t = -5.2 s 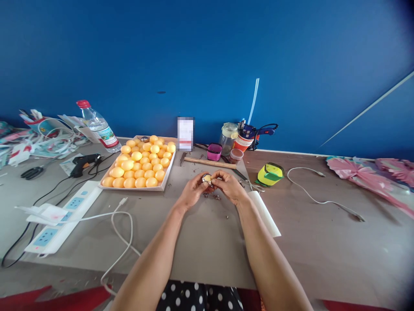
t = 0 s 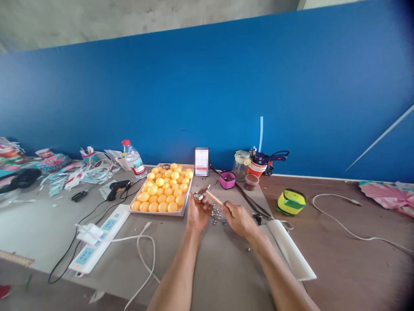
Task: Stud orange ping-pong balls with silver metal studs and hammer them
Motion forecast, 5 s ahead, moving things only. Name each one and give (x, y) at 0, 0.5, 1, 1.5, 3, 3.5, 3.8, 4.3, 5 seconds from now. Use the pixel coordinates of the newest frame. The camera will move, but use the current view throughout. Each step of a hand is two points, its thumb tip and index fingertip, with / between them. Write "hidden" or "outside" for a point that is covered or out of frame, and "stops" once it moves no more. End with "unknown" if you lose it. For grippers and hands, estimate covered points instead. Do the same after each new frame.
orange ping-pong ball with silver studs: (198, 197) (195, 196) (198, 198) (199, 200) (202, 195) (203, 194) (200, 194) (200, 193) (211, 198)
wooden-handled hammer: (216, 200) (218, 197) (219, 199) (226, 194) (221, 196) (222, 194) (225, 192) (233, 199) (242, 207)
left hand: (192, 191)/(200, 199) (190, 192)/(200, 197) (194, 192)/(204, 198) (195, 193)/(206, 198) (197, 193)/(201, 193) (198, 192)/(202, 192) (195, 192)/(201, 189) (197, 192)/(201, 188) (211, 200)/(212, 188)
right hand: (223, 206)/(227, 214) (224, 205)/(226, 214) (225, 204)/(229, 216) (229, 201)/(229, 213) (227, 203)/(230, 213) (227, 203)/(228, 211) (229, 200)/(229, 205) (235, 204)/(235, 201) (227, 206)/(223, 208)

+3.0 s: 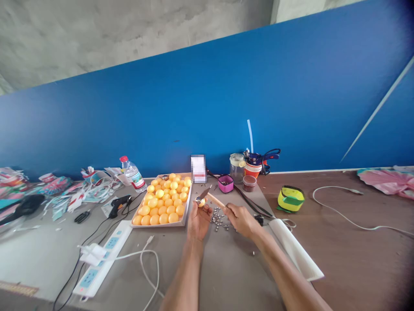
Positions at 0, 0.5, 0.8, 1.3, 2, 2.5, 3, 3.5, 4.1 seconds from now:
orange ping-pong ball with silver studs: (201, 202) (201, 201) (199, 202) (199, 201) (210, 205) (213, 204) (215, 203) (218, 204) (219, 205)
wooden-handled hammer: (217, 201) (219, 200) (222, 197) (232, 203) (243, 211) stops
left hand: (196, 201)/(200, 200) (196, 200)/(201, 200) (194, 200)/(199, 197) (195, 200)/(199, 196) (210, 207)/(210, 195) (210, 205)/(214, 200) (215, 208)/(213, 195) (217, 209)/(215, 197) (218, 208)/(218, 199)
right hand: (225, 208)/(230, 217) (225, 207)/(228, 216) (228, 205)/(229, 209) (236, 207)/(235, 205) (227, 210)/(224, 214) (236, 204)/(228, 199) (232, 202)/(231, 200) (226, 205)/(226, 206) (224, 207)/(224, 209)

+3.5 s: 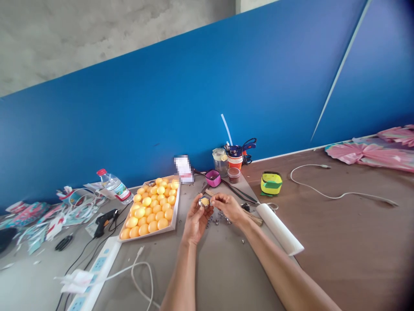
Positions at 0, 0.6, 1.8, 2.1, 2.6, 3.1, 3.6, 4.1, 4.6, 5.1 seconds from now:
left hand: (204, 207)/(201, 196) (205, 206)/(204, 197) (202, 205)/(202, 197) (201, 205)/(201, 198) (201, 205)/(202, 198) (204, 206)/(205, 198) (206, 207)/(207, 198) (212, 210)/(212, 201) (201, 205)/(204, 198) (203, 206)/(203, 196)

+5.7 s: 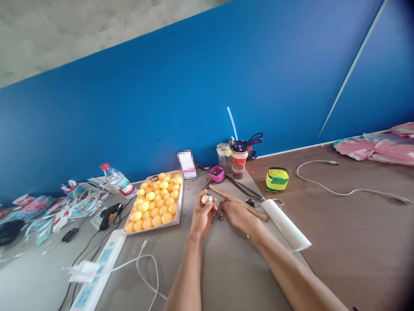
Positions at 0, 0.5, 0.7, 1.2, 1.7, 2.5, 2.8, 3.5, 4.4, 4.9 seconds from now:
right hand: (226, 210)/(223, 212) (226, 201)/(219, 199) (226, 204)/(219, 203) (222, 200)/(218, 199) (219, 198)/(217, 198) (218, 200)/(217, 202) (219, 201)/(219, 201) (217, 209)/(214, 209) (221, 201)/(218, 202) (219, 193)/(219, 197)

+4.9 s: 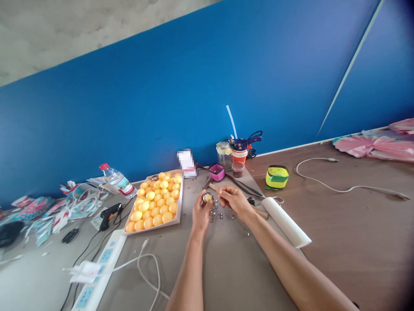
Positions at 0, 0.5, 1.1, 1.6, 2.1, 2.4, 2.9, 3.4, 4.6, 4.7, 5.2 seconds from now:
right hand: (219, 192)/(220, 196) (216, 199)/(215, 200) stops

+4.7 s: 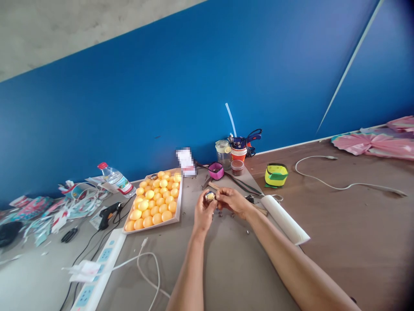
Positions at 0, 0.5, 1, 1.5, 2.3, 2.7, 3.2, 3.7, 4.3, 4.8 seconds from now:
left hand: (215, 200)/(210, 190) (210, 197)/(204, 192) (209, 198)/(203, 190) (210, 198)/(205, 190) (214, 199)/(208, 192) (216, 200)/(209, 192) (217, 200)/(211, 192) (211, 198)/(207, 191) (213, 200)/(206, 189) (204, 195)/(204, 189)
right hand: (217, 195)/(219, 197) (221, 206)/(218, 206) (223, 195)/(217, 195) (221, 192)/(221, 192) (217, 198)/(216, 197) (217, 199)/(216, 199) (218, 198)/(220, 198) (224, 205)/(220, 203) (229, 202)/(225, 203) (229, 202)/(224, 202)

